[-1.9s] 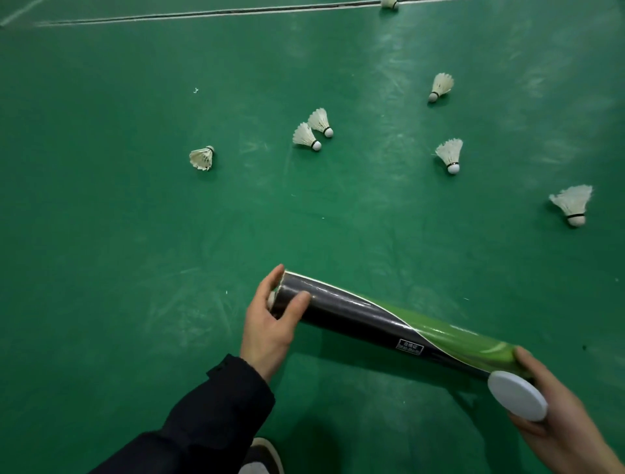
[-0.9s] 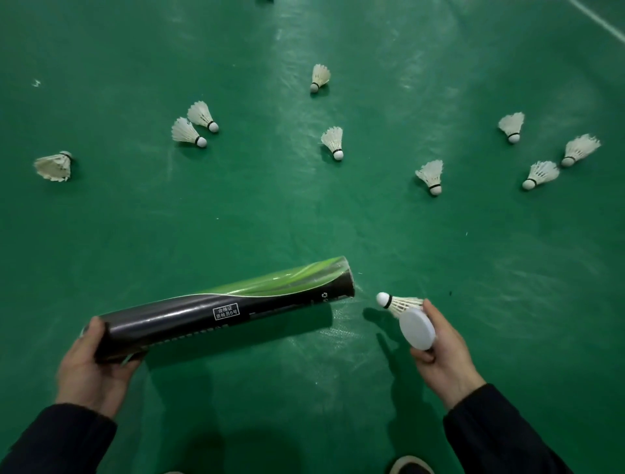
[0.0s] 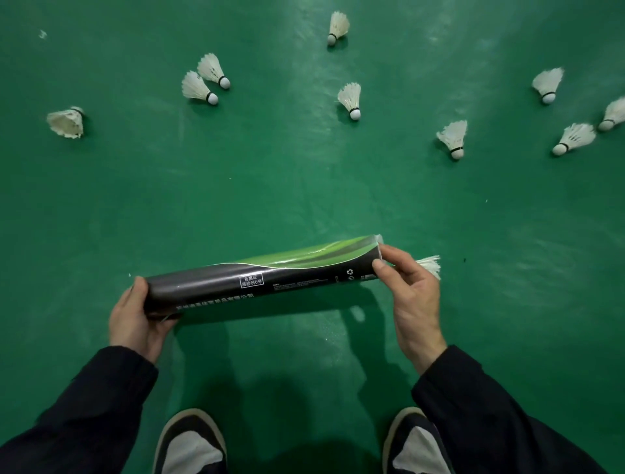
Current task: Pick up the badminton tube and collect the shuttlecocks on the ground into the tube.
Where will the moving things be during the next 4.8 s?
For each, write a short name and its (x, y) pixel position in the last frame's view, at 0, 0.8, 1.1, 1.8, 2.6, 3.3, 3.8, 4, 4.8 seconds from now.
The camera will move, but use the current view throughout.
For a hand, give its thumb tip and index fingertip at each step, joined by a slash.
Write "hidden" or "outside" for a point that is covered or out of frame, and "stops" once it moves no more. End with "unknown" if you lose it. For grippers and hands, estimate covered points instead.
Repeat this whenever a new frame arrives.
black and green shuttlecock tube: (264, 277) (268, 279) (271, 280) (275, 284) (272, 274) (298, 283) (316, 294) (320, 286) (319, 292)
white plastic tube lid: (381, 252) (403, 264) (398, 266) (398, 271) (398, 249) hidden hidden hidden hidden
left hand: (142, 278)/(153, 281) (150, 274)/(160, 276) (151, 276)/(160, 277) (159, 277)/(165, 280) (153, 274)/(162, 276) (138, 232)/(177, 232) (185, 243)/(202, 227) (203, 239)/(213, 217) (214, 246)/(231, 222)
right hand: (376, 264)/(377, 249) (396, 267)/(400, 255) (390, 262)/(392, 250) (396, 262)/(395, 253) (391, 267)/(388, 248) (407, 278)/(393, 273) (412, 299)/(397, 292) (413, 298)/(402, 290) (400, 298)/(394, 293)

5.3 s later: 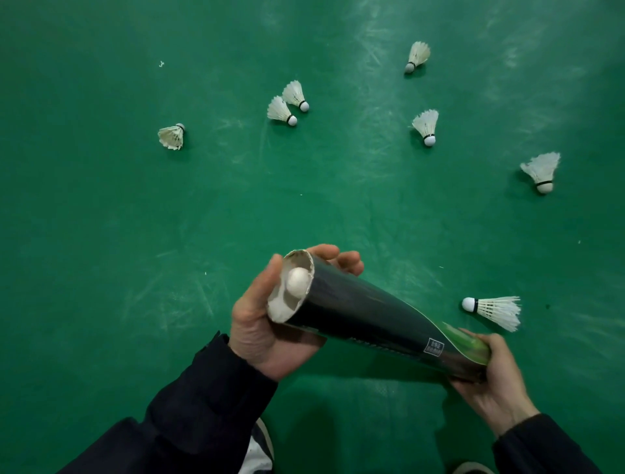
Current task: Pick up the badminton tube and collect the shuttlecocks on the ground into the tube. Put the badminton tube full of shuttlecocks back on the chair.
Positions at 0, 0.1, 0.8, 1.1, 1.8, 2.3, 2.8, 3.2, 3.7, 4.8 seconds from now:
black and green shuttlecock tube: (386, 321) (381, 317) (359, 315) (394, 315) hidden hidden hidden hidden hidden hidden
left hand: (298, 261)/(341, 259) (289, 246)/(337, 253) (254, 258)/(265, 276) (222, 208)/(235, 228) unknown
right hand: (469, 336)/(456, 327) (474, 334)/(460, 328) (465, 319)/(457, 320) outside/(600, 359) unknown

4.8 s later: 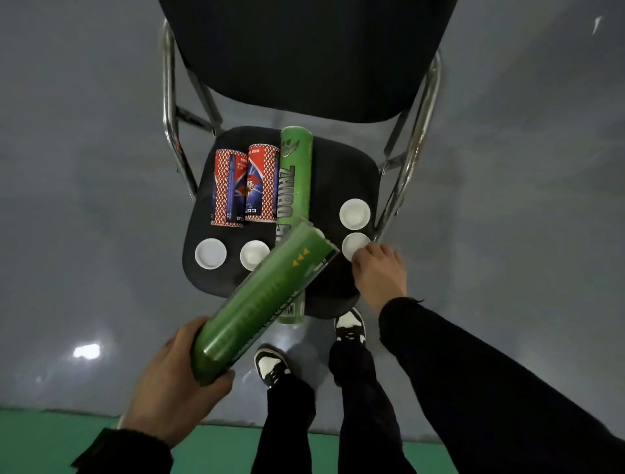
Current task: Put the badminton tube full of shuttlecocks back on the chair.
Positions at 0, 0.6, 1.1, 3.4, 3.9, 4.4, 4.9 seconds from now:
black and green shuttlecock tube: (239, 327) (248, 322) (274, 323) (220, 330) (202, 335) (214, 332) (217, 331)
white plastic tube lid: (355, 246) (354, 242) (386, 251) hidden (362, 267) (348, 253) (351, 250)
left hand: (231, 379)/(215, 325) (232, 369)/(231, 309) (257, 378)/(255, 309) unknown
right hand: (357, 266)/(360, 264) (360, 265)/(363, 270) (355, 273)/(362, 217) (367, 243)/(340, 236) (357, 240)/(332, 218) (349, 258)/(316, 206) (352, 256)/(339, 250)

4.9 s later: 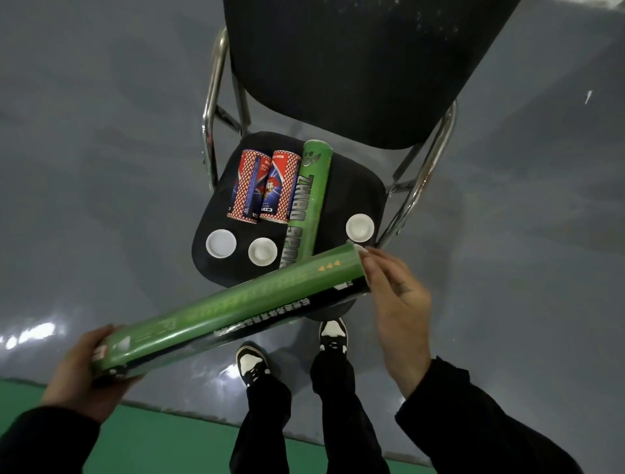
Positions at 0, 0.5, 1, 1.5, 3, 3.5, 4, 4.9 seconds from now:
black and green shuttlecock tube: (234, 311) (281, 282) (243, 265) (111, 200) hidden hidden hidden outside
white plastic tube lid: (363, 256) (386, 227) (426, 174) (523, 48) hidden hidden hidden hidden
left hand: (114, 326)/(125, 329) (140, 310)/(146, 314) outside outside outside unknown
right hand: (366, 260)/(357, 254) (364, 262)/(373, 236) (456, 251)/(448, 215) (534, 110)/(494, 63) unknown

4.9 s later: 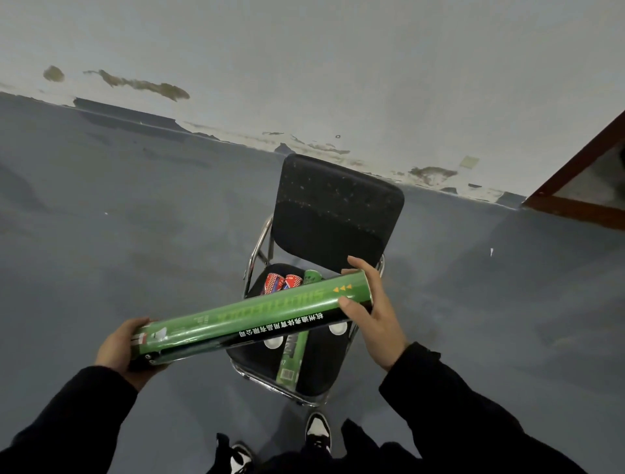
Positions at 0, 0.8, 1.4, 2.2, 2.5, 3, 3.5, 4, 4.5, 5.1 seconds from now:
black and green shuttlecock tube: (252, 321) (232, 304) (226, 311) (224, 304) (228, 319) (261, 306) (278, 313) (341, 333) (323, 317) (318, 320)
white plastic tube lid: hidden (352, 263) (351, 282) (330, 262) (336, 281) hidden hidden hidden hidden hidden
green shuttlecock tube with large lettering: (297, 342) (297, 342) (297, 342) (297, 342) (297, 342) (297, 342) (297, 342) (297, 342) (297, 342) (291, 290)
left hand: (151, 317)/(157, 322) (124, 311)/(137, 316) (119, 309)/(122, 312) (127, 316)/(132, 320) (130, 326)/(135, 330) (162, 307)/(176, 307) (180, 299)/(196, 302) (283, 336)/(270, 342) (292, 358)/(290, 370) (288, 380)/(285, 372)
right hand: (339, 299)/(347, 262) (360, 242)/(341, 228) (343, 257)/(302, 259) (325, 262)/(292, 252) (324, 280)/(291, 279) (362, 266)/(333, 263) (374, 287)/(362, 301) (372, 322)/(365, 330) (311, 331)/(328, 328) (307, 338)/(327, 326)

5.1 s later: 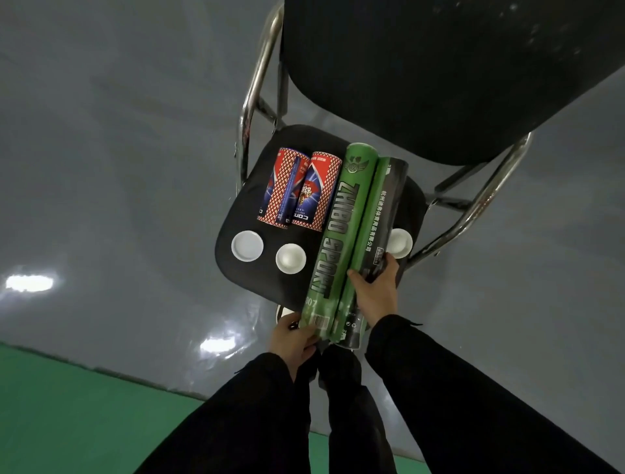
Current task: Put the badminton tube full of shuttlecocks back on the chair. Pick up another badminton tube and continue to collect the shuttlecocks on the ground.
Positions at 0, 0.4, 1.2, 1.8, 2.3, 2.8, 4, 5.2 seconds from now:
black and green shuttlecock tube: (371, 249) (380, 265) hidden hidden hidden hidden hidden hidden
green shuttlecock tube with large lettering: (339, 237) hidden hidden hidden hidden hidden hidden outside
left hand: (316, 330)/(311, 319) (297, 365)/(302, 349) unknown
right hand: (348, 270)/(381, 249) (368, 294)/(380, 275) unknown

